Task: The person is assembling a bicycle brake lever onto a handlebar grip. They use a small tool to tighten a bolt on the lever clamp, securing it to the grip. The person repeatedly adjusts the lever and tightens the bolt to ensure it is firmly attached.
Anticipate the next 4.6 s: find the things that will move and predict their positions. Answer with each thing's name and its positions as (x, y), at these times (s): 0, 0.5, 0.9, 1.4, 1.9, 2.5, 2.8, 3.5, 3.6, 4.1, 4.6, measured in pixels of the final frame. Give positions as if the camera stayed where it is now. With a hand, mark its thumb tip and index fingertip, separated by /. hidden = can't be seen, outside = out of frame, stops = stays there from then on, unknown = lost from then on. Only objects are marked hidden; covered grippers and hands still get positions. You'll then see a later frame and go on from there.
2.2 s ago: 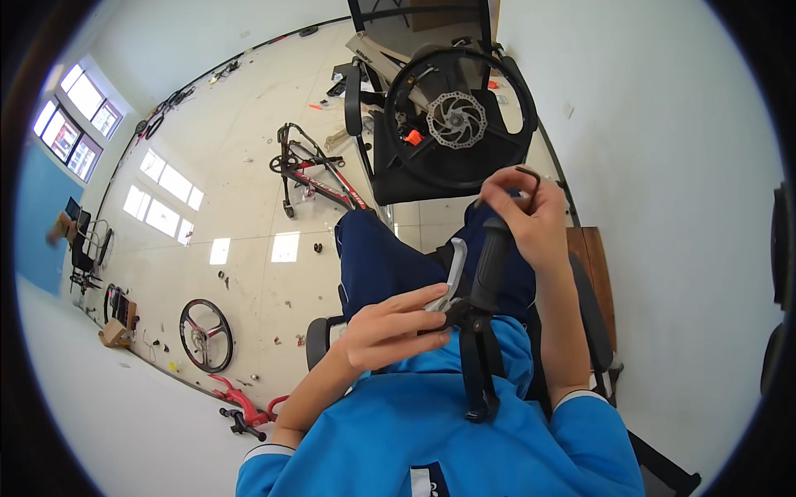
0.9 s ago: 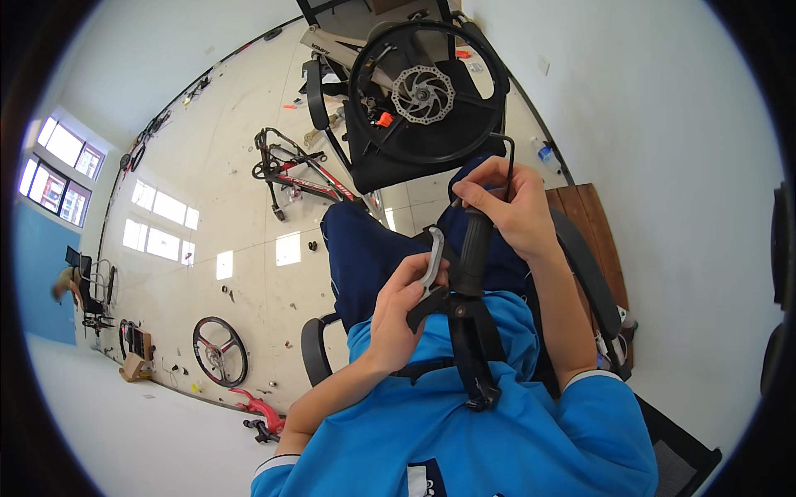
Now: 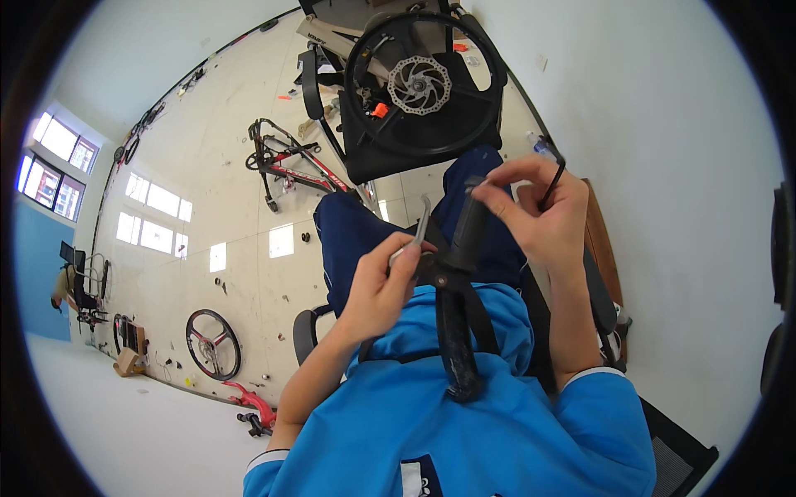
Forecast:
black handlebar with grip and silver brake lever: (454, 278) (433, 269) (433, 276) (433, 277) (431, 276) (430, 276) (431, 280) (426, 277) (424, 275) (431, 265) (431, 267)
short black hex key: (556, 174) (444, 244) (430, 276) (433, 283) (434, 286) (414, 273) (414, 281) (418, 274) (411, 258) (426, 166) (428, 168)
left hand: (412, 247)/(430, 253) (401, 239)/(415, 249) (408, 242)/(413, 249) (407, 244)/(411, 253) (405, 245)/(410, 251) (399, 242)/(406, 245) (401, 243)/(409, 253) stops
right hand: (482, 192)/(496, 186) (435, 254)/(428, 235) (436, 259)/(420, 251) (432, 264)/(425, 252) (420, 266)/(425, 251) (411, 267)/(420, 253) (413, 267)/(417, 249) (423, 261)/(420, 251) (418, 262)/(420, 250) (431, 182)/(406, 191) (425, 196)/(406, 197)

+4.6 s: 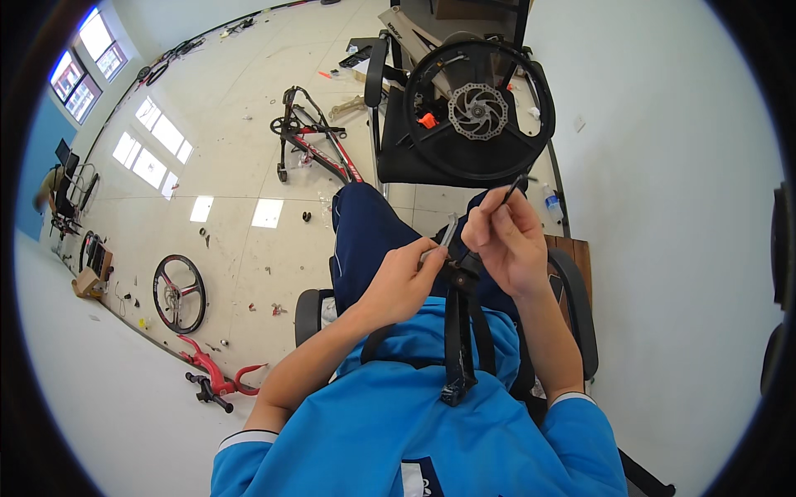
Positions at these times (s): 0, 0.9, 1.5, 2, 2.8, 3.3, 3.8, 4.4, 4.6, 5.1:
black handlebar with grip and silver brake lever: (461, 280) (424, 253) (384, 249) (432, 229) (436, 221) (413, 217) (463, 198) (444, 197) (441, 213) (427, 242)
short black hex key: (510, 193) (478, 185) hidden hidden hidden hidden hidden hidden hidden hidden
long black hex key: hidden hidden hidden (500, 210) (500, 210) (492, 235) (586, 180) (455, 166) (431, 190) (389, 232)
left hand: (442, 251)/(443, 262) (395, 226)/(408, 242) (361, 221)/(371, 237) (420, 195)/(424, 215) (430, 198)/(422, 211) (406, 197)/(396, 209) (445, 174)/(443, 185) (422, 172)/(422, 184) (423, 184)/(417, 193) (414, 210)/(405, 219)
right hand: (498, 214)/(482, 210) (480, 190)/(481, 191) (454, 144)/(456, 139) (435, 174)/(440, 165) (498, 225)/(498, 222) (488, 249)/(489, 251) (568, 202)/(571, 199) (460, 184)/(465, 170) (457, 196)/(452, 177) (436, 226)/(430, 216)

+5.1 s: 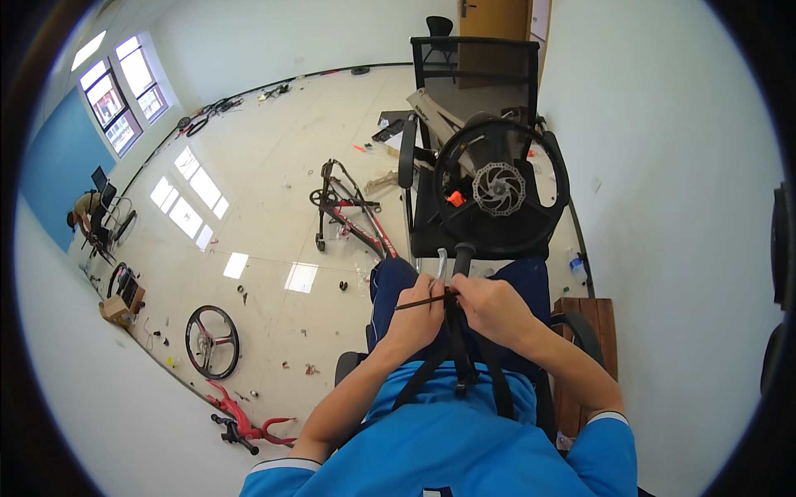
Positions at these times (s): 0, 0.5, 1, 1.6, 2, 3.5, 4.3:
black handlebar with grip and silver brake lever: (454, 311) (452, 337) (460, 320) (460, 319) (461, 326) (474, 336) (474, 338)
long black hex key: (422, 302) (406, 301) (442, 309) (473, 316) (459, 342) (493, 275) (514, 284)
left hand: (443, 283)/(435, 291) (440, 299)/(440, 283) (448, 293)/(452, 283) (449, 292)/(445, 296) (455, 298)/(450, 303) (464, 310)/(463, 312) (469, 317)/(466, 314)
right hand: (461, 297)/(456, 288) (441, 301)/(422, 290) (441, 281)/(425, 272) (508, 346)/(491, 332) (473, 373)/(471, 370) (487, 249)/(493, 272) (504, 280)/(510, 276)

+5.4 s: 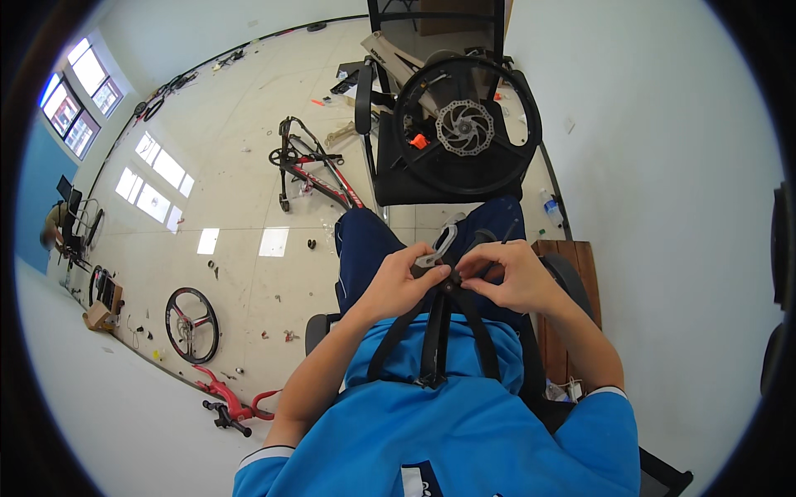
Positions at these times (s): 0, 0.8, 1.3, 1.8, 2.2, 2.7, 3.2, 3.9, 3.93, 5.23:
long black hex key: (501, 242) (501, 247) (497, 270) (513, 278) (525, 285) (461, 304) (486, 309) (462, 322) (460, 323) (442, 317)
left hand: (446, 270)/(438, 268) (446, 266)/(441, 268) (446, 268)/(436, 270) (447, 271)/(436, 272) (442, 262)/(435, 264) (445, 264)/(440, 271) (433, 257)/(444, 267) stops
right hand: (470, 284)/(462, 268) (475, 278)/(504, 244) (467, 291)/(465, 282) (467, 295)/(463, 281) (497, 290)/(492, 286) (457, 289)/(465, 275) (480, 284)/(480, 267) (466, 292)/(466, 280) (465, 292)/(465, 280) (445, 282)/(453, 271)

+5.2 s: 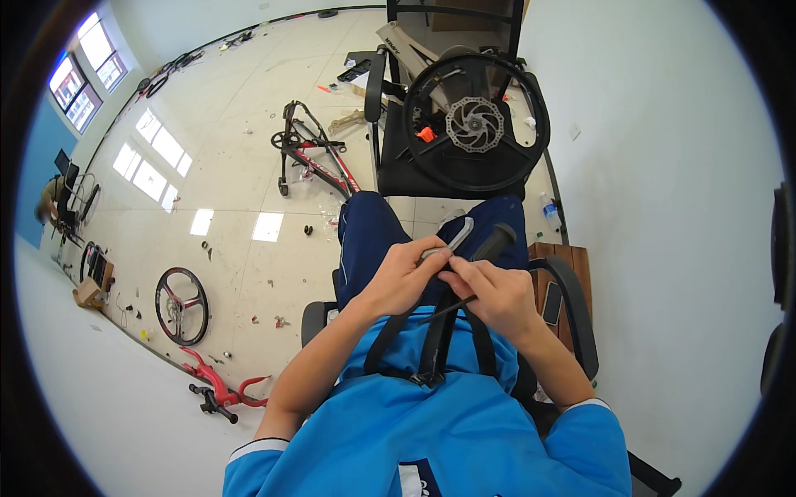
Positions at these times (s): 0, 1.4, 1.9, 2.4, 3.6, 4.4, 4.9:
black handlebar with grip and silver brake lever: (448, 296) (448, 282) (456, 279) (456, 285) (455, 283) (448, 269) (420, 235)
long black hex key: (445, 311) (465, 293) (482, 259) (478, 271) (468, 279) (475, 285) (459, 256)
left hand: (446, 252)/(447, 259) (442, 251)/(440, 259) (453, 259)/(442, 261) (459, 263)/(444, 264) (435, 237)/(450, 257) (436, 276)/(431, 259) (416, 254)/(409, 232)
right hand: (451, 276)/(460, 265) (470, 282)/(486, 273) (509, 262)/(513, 255) (502, 279)/(508, 268) (499, 302)/(497, 295) (515, 304)/(507, 289) (486, 263)/(472, 274)

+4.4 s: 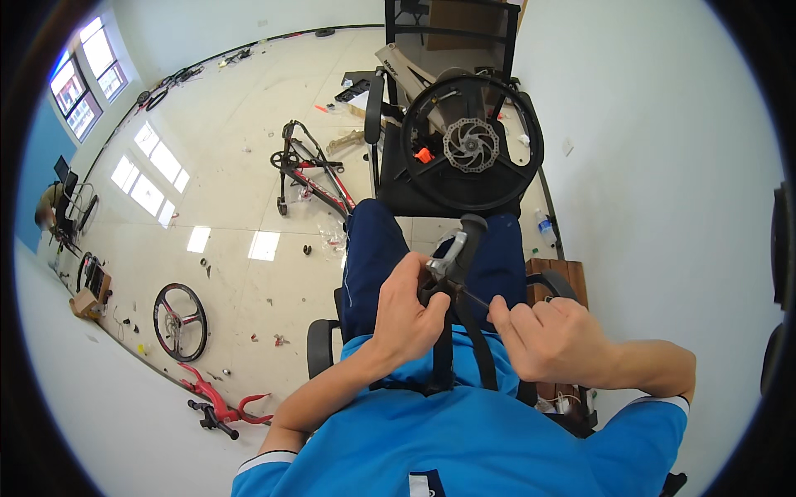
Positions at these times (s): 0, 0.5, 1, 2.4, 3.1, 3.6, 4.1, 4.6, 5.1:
black handlebar with grip and silver brake lever: (450, 286) (423, 254) (420, 253) (420, 260) (423, 263) (444, 282) (449, 282) (449, 279) (444, 274)
long black hex key: (476, 299) (460, 273) (457, 278) (453, 278) (476, 290) (482, 339) (485, 341) (462, 306) hidden
left hand: (439, 292)/(434, 277) (419, 272)/(413, 251) (408, 254)/(400, 253) (416, 265)/(402, 262) (412, 266)/(403, 261) (421, 274)/(424, 267) (430, 284)/(436, 264) (432, 253)/(436, 257) (429, 250)/(442, 252)
right hand: (515, 316)/(507, 302) (486, 279)/(473, 290) (472, 299)/(466, 270) (483, 299)/(468, 276) (479, 317)/(469, 286) (456, 327)/(454, 307) (457, 309)/(457, 291) (471, 321)/(468, 297) (488, 320)/(470, 288)

